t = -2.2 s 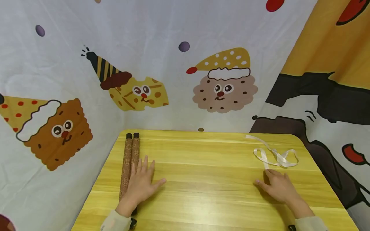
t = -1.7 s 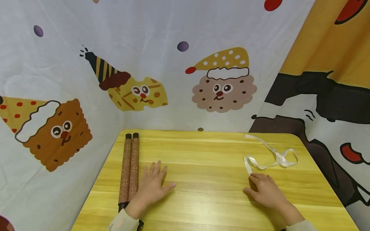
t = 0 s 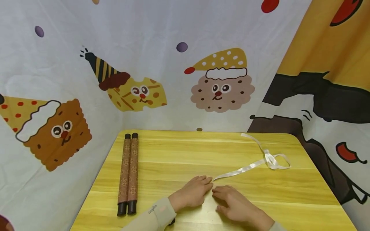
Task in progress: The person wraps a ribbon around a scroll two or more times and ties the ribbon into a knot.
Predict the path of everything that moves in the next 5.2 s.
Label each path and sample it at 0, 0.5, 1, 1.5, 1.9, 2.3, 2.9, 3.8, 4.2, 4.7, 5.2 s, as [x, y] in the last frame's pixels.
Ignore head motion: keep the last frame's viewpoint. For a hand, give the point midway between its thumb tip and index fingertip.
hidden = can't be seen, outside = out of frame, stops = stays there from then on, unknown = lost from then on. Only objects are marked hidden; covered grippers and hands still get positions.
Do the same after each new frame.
white satin ribbon: [265, 161] [264, 162] [258, 164] [250, 167] [247, 169] [244, 171] [243, 171] [240, 172] [238, 172] stops
left hand: [210, 191] [210, 190] [196, 189] [205, 199] [197, 197] [191, 190] [182, 187] [164, 180] [158, 178] [154, 177] [152, 177]
right hand: [216, 201] [236, 181] [237, 181] [230, 186] [234, 183] [241, 179] [252, 178] [257, 181] [262, 181] [266, 180] [263, 182]

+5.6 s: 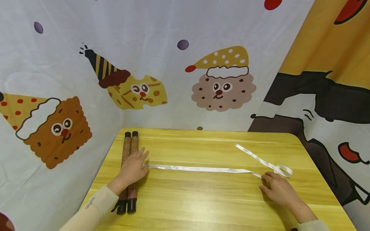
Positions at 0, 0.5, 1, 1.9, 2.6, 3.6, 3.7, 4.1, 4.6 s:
brown patterned scroll with black ends: [129, 169] [129, 169] [129, 169] [127, 167] [141, 163] [179, 166] [182, 167] [192, 172] [204, 176]
left hand: [149, 159] [135, 155] [131, 162] [133, 169] [144, 161] [183, 163] [185, 164] [196, 171] [208, 176]

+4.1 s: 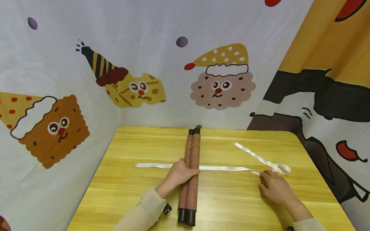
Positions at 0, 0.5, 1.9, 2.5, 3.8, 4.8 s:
brown patterned scroll with black ends: [191, 171] [203, 175] [207, 176] stops
white satin ribbon: [236, 169] [236, 169] [236, 169] [236, 169] [229, 170] [221, 171]
left hand: [195, 170] [208, 175] [211, 172] [200, 170] [177, 173] [155, 168]

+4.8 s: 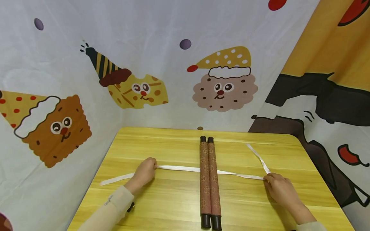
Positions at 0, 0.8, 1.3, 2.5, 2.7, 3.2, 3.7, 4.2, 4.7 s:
left hand: [156, 169] [147, 167] [146, 169] [173, 173] [174, 173] [178, 166] [185, 157] [196, 157] [203, 158]
right hand: [266, 182] [274, 183] [279, 185] [260, 181] [259, 182] [259, 175] [252, 168] [241, 161] [227, 156]

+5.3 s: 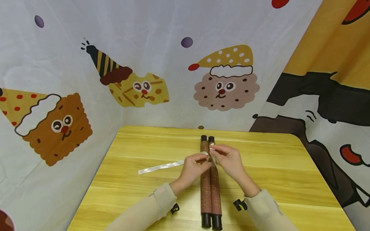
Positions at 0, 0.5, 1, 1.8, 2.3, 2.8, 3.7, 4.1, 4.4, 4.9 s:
right hand: [212, 149] [207, 149] [210, 150] [210, 159] [210, 155] [213, 153] [217, 151] [214, 155] [213, 153] [218, 149]

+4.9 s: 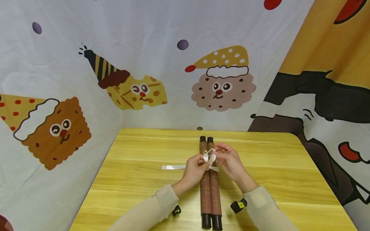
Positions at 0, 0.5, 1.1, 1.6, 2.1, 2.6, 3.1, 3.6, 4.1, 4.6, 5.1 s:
left hand: [211, 164] [211, 164] [211, 164] [209, 164] [209, 159] [208, 158] [209, 163] [210, 166] [208, 164] [214, 173] [212, 170]
right hand: [216, 149] [228, 147] [248, 147] [240, 153] [210, 163] [207, 163] [210, 162] [213, 161] unknown

